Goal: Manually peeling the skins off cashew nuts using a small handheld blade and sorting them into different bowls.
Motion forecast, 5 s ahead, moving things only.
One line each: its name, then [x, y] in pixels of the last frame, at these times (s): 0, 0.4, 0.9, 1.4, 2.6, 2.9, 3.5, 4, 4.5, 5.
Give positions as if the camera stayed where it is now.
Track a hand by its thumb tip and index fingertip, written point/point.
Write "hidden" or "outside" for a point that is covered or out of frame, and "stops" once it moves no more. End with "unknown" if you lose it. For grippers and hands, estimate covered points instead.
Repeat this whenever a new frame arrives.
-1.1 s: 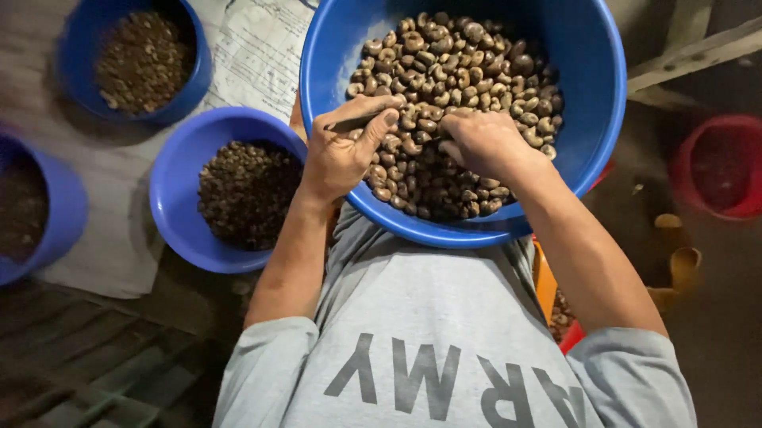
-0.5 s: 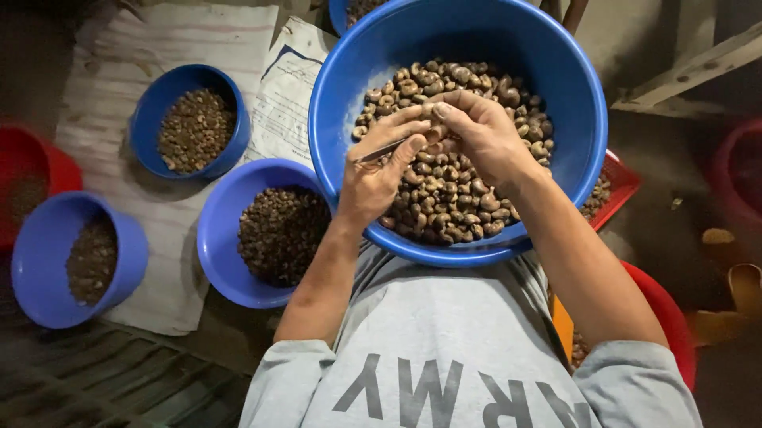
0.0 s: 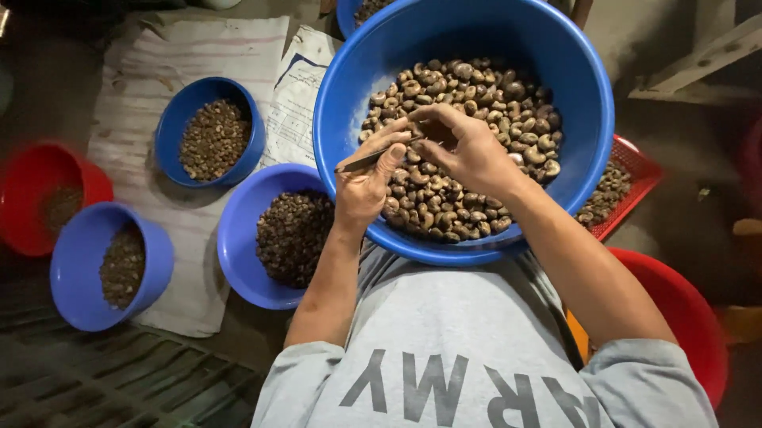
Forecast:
cashew nut: [416, 133] [416, 136] [414, 139] [414, 139] [415, 129] [410, 129] [415, 127] [412, 129] [652, 140] hidden
right hand: [419, 145]/[414, 114] [418, 151]/[419, 121] [415, 152]/[420, 125] [414, 157]/[420, 128] [424, 141]/[408, 113] [427, 135]/[408, 114] [420, 142]/[410, 110] [422, 141]/[409, 114] [633, 150]/[652, 131] [615, 265]/[636, 264]

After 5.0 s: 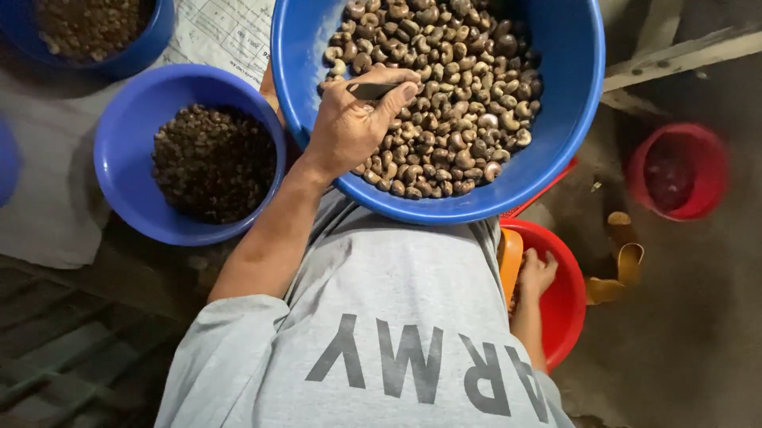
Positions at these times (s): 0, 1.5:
right hand: [533, 250]/[547, 252] [429, 100]/[422, 56]

